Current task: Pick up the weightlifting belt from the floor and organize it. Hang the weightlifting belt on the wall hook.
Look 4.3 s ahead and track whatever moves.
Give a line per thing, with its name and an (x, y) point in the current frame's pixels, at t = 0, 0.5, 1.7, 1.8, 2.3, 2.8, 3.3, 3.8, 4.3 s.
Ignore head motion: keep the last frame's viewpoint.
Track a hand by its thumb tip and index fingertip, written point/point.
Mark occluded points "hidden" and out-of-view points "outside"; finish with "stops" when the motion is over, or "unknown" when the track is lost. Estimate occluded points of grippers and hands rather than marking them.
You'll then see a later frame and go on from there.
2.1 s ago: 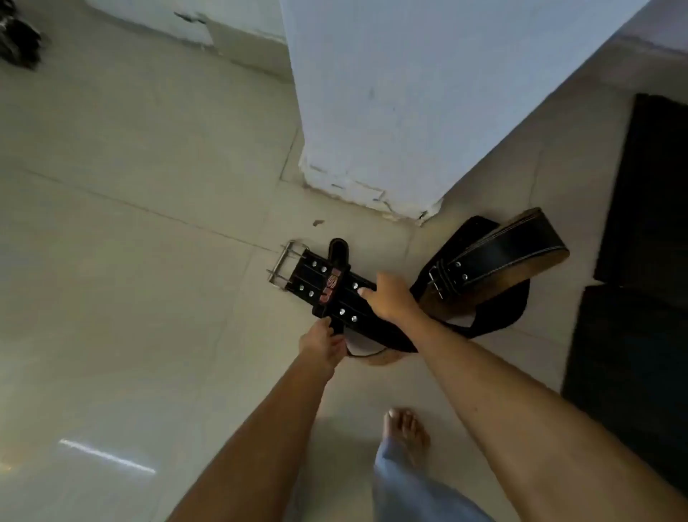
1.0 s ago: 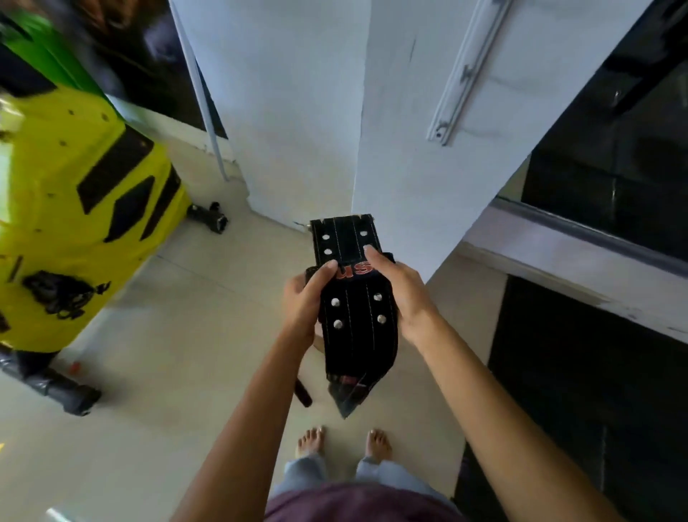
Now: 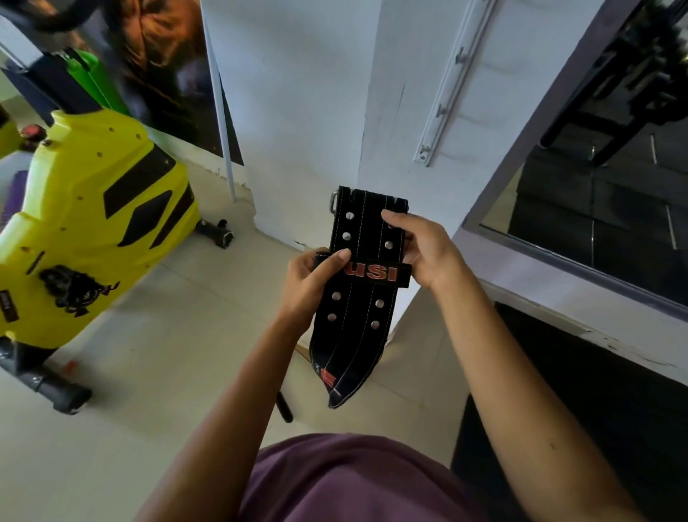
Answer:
wide black USI weightlifting belt: (353, 334) (353, 356) (371, 348) (376, 347) (358, 373) (356, 356) (356, 286) (422, 121) outside
left hand: (346, 253)/(352, 265) (352, 274)/(355, 285) (374, 266)/(370, 249) (380, 301)/(378, 282) (368, 249)/(374, 254) (363, 221)/(374, 247) (400, 88)/(415, 132) outside outside
right hand: (381, 219)/(378, 223) (371, 284)/(361, 278) (377, 287)/(376, 278) (388, 277)/(385, 270) (373, 289)/(372, 272) (419, 227)/(403, 254) (486, 121)/(464, 128) outside outside

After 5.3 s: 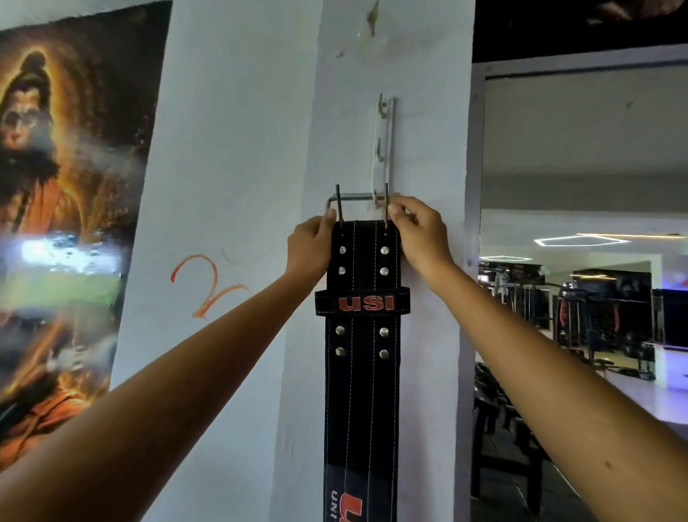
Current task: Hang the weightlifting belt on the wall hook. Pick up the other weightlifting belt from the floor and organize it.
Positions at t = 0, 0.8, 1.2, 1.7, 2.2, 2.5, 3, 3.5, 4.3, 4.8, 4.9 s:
wide black USI weightlifting belt: (362, 452) outside stops
left hand: (330, 208)/(336, 241) outside outside outside outside outside outside outside outside outside outside
right hand: (393, 207)/(382, 205) outside outside outside outside outside unknown

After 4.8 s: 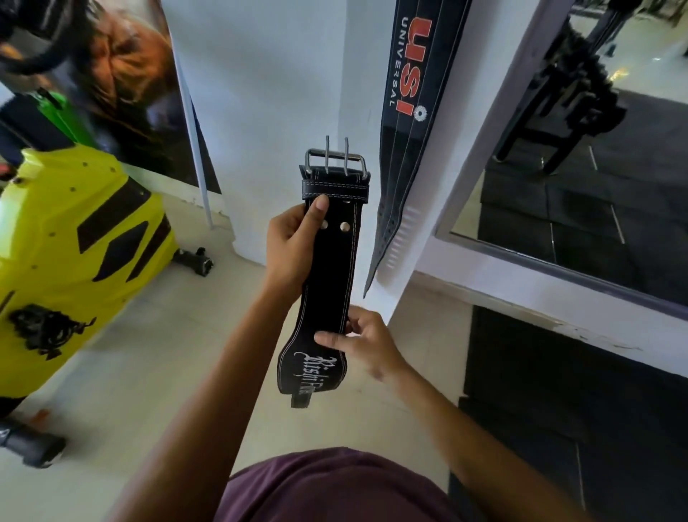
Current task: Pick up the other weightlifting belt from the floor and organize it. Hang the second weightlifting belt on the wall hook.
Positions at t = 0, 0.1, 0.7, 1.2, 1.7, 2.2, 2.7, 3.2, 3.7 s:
black weightlifting belt with tan lining and white lettering: (317, 355) (315, 355) (355, 340) (361, 361) (350, 345) (352, 323) (366, 174) outside outside
left hand: (326, 196)/(324, 230) (329, 201)/(327, 234) (353, 324)/(355, 319) (369, 300)/(369, 288) (373, 224)/(358, 152) (378, 192)/(372, 142) outside unknown
right hand: (319, 337)/(321, 321) (318, 339)/(323, 328) (382, 196)/(385, 214) (387, 227)/(387, 240) (382, 229)/(394, 210) (389, 185)/(418, 145) outside unknown

